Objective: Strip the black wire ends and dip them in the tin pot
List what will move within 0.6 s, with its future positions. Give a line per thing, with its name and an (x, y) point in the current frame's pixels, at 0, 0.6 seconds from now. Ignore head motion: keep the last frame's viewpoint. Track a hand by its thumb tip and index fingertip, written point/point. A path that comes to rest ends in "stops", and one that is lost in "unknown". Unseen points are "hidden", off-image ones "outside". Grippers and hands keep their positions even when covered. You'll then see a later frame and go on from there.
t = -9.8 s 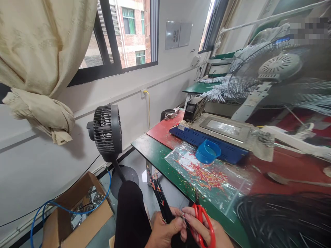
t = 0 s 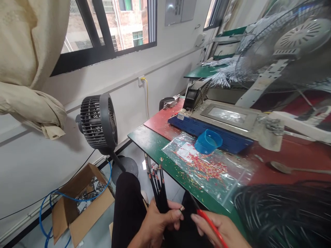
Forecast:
left hand: (183, 211)/(182, 211) (185, 217)/(183, 218)

